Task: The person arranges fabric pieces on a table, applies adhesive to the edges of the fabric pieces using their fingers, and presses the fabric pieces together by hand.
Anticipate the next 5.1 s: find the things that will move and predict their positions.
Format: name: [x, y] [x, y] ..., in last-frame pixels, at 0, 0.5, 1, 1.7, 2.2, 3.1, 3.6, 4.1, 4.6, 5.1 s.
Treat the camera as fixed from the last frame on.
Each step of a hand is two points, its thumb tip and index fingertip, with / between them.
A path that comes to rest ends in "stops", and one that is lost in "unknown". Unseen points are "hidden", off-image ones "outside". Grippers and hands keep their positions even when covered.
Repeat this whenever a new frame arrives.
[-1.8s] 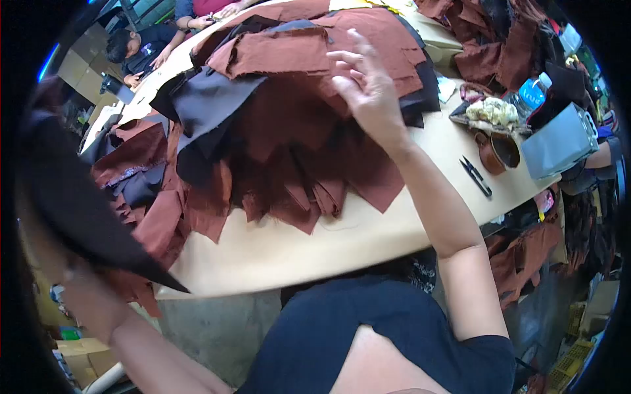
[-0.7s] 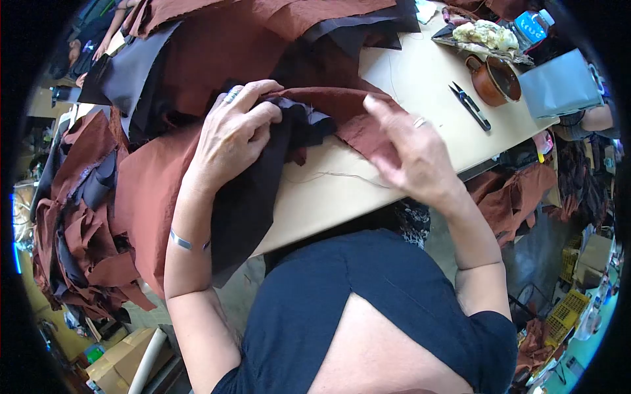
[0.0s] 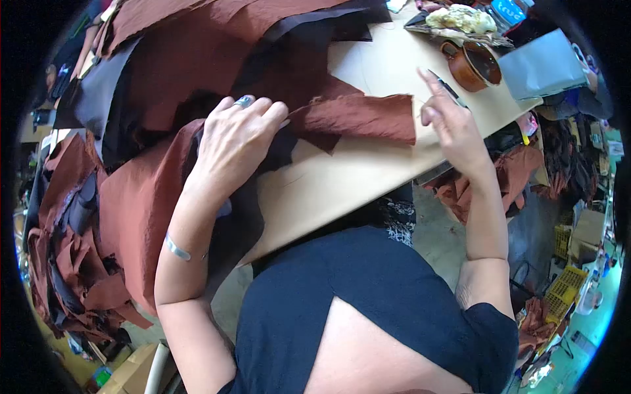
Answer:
rust-brown fabric piece with black lining: [222, 172] [232, 158] [233, 156] [233, 158] [235, 166] [235, 181] [234, 162] [269, 154] [274, 146] [274, 146]
black thread snips: [449, 90] [450, 93] [451, 109] [411, 115] [447, 96] [455, 101] stops
left hand: [279, 121]/[274, 117] [366, 174]/[377, 163] [363, 117]/[384, 111] [353, 131]/[409, 88] [385, 232]/[408, 220] [273, 126]/[270, 99] [270, 179]/[296, 149] [300, 198]/[322, 169] [302, 198]/[330, 167] [302, 202]/[329, 171]
right hand: [429, 115]/[419, 71] [458, 103]/[456, 67] [450, 124]/[460, 71] [403, 117]/[425, 66] [442, 103]/[456, 67] [427, 108]/[455, 59] [430, 77]/[405, 44] [446, 126]/[441, 87] [477, 93]/[489, 68] [497, 107]/[496, 86]

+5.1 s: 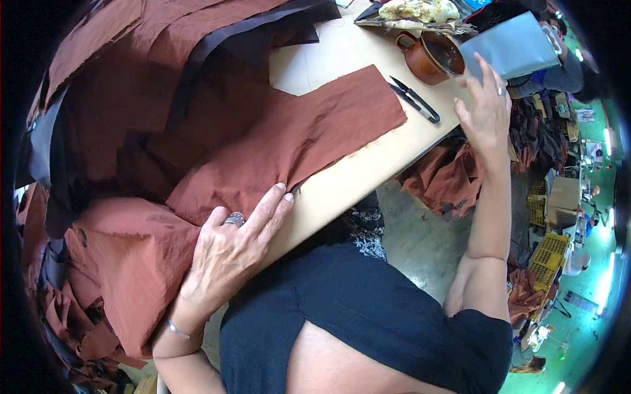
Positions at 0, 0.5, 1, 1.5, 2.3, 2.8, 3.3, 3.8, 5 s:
left hand: [259, 235]/[282, 199] [259, 234]/[282, 199] [259, 233]/[280, 200] [257, 232]/[279, 199] [262, 235]/[279, 201] [265, 232]/[283, 210] [267, 230]/[283, 206] [263, 229]/[281, 201] [267, 236]/[274, 213]
right hand: [461, 99]/[459, 77] [412, 134]/[402, 109] [414, 132]/[405, 106] [406, 137]/[386, 112] [445, 112]/[425, 80] [473, 74]/[457, 53] [371, 168]/[337, 152] [365, 157]/[354, 127] [316, 197]/[298, 171]

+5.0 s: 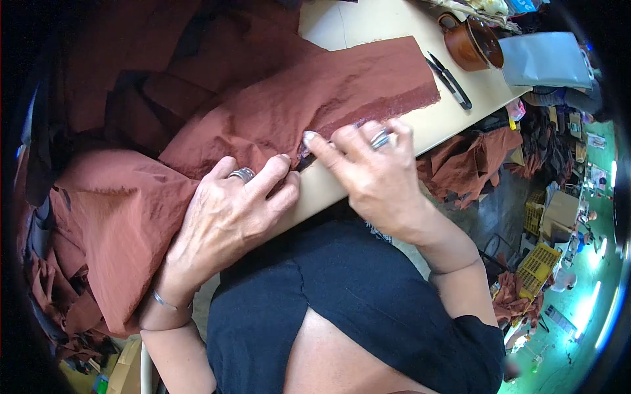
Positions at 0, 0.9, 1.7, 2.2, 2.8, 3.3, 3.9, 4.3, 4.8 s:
rust-brown fabric piece with black lining: [207, 153] [122, 225] hidden [119, 131] [107, 188] [116, 155] [112, 161] [102, 161] [78, 164]
black thread snips: [451, 82] [451, 82] [451, 82] [451, 82] [451, 82] [451, 82] [451, 82] [446, 74] [420, 33]
left hand: [273, 208]/[284, 182] [266, 196]/[259, 176] unknown
right hand: [336, 169]/[319, 136] [117, 144]/[45, 168] unknown

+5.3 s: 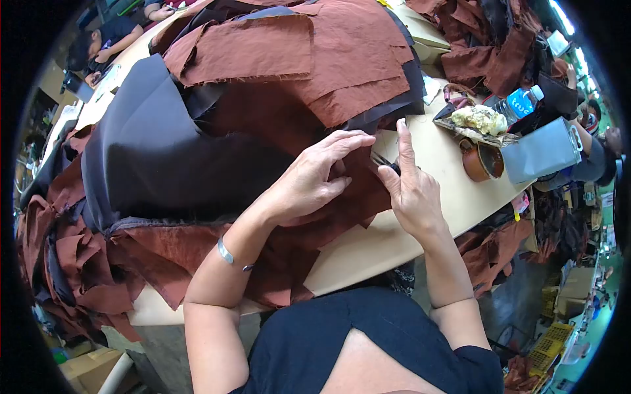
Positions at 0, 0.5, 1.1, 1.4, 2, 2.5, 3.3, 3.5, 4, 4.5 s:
rust-brown fabric piece with black lining: [217, 197] [188, 190] [207, 202] [207, 202] [207, 202] [216, 205] [208, 210] [212, 208] [206, 191] [241, 216]
black thread snips: [386, 165] [389, 169] [452, 186] [451, 181] [456, 188] stops
left hand: [345, 183]/[374, 140] [346, 180]/[377, 137] [381, 235]/[388, 224] [225, 302]/[236, 275] [161, 275]/[159, 252] [277, 214]/[273, 208] [264, 229]/[257, 220] [244, 235]/[242, 215] [181, 221]/[179, 195] [314, 245]/[328, 225]
right hand: [377, 169]/[406, 119] [373, 166]/[398, 114] [449, 193]/[465, 163] [453, 191]/[460, 162] [474, 208]/[475, 173] [350, 175]/[311, 152] [348, 183]/[307, 163] [351, 179]/[310, 153] [332, 158]/[276, 145] [429, 192]/[411, 166]

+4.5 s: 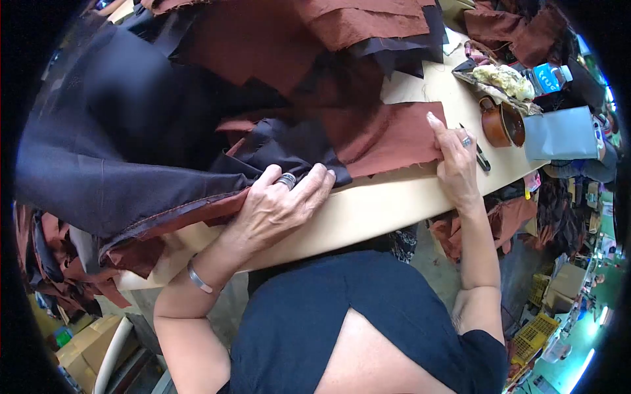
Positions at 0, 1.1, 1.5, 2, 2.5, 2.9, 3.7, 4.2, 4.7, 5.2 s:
rust-brown fabric piece with black lining: [212, 158] [179, 153] [179, 153] [179, 153] [179, 153] [179, 153] [197, 188] [223, 174] [251, 162] [251, 162]
left hand: [306, 195]/[325, 172] [360, 210]/[371, 177] [295, 124]/[297, 96] [245, 106]/[266, 134] [147, 240]/[137, 227] [375, 202]/[387, 158] [354, 192]/[367, 164] [352, 193]/[372, 163] [346, 194]/[378, 166] [348, 193]/[380, 166]
right hand: [445, 147]/[428, 113] [429, 144]/[422, 96] [348, 275]/[335, 95] [290, 276]/[267, 196] [425, 149]/[442, 107] [410, 153]/[429, 112] [411, 155]/[392, 127] [445, 148]/[447, 108] [498, 153]/[511, 125] [483, 180]/[476, 157]

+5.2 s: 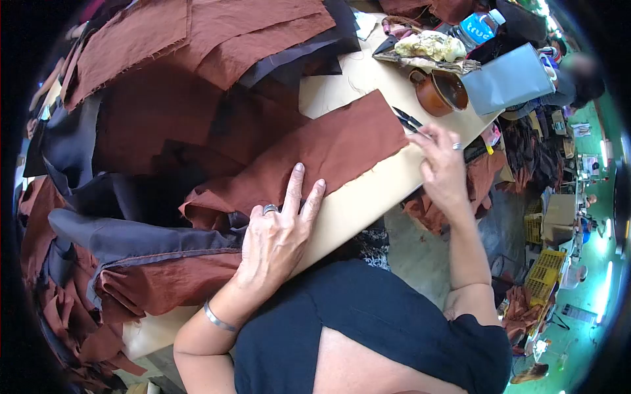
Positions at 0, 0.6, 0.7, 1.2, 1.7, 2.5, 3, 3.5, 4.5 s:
left hand: [293, 216]/[316, 180] [291, 219]/[313, 178] [290, 220]/[312, 179] [290, 217]/[311, 180] [287, 218]/[310, 179] [289, 217]/[311, 180] [292, 217]/[307, 184] [293, 223]/[298, 199] [299, 235]/[301, 221]
right hand: [431, 156]/[417, 136] [407, 163]/[403, 142] [416, 155]/[409, 132] [414, 156]/[395, 132] [380, 183]/[361, 160] [477, 108]/[465, 90] [356, 201]/[351, 166] [348, 196]/[368, 148] [328, 225]/[325, 178]

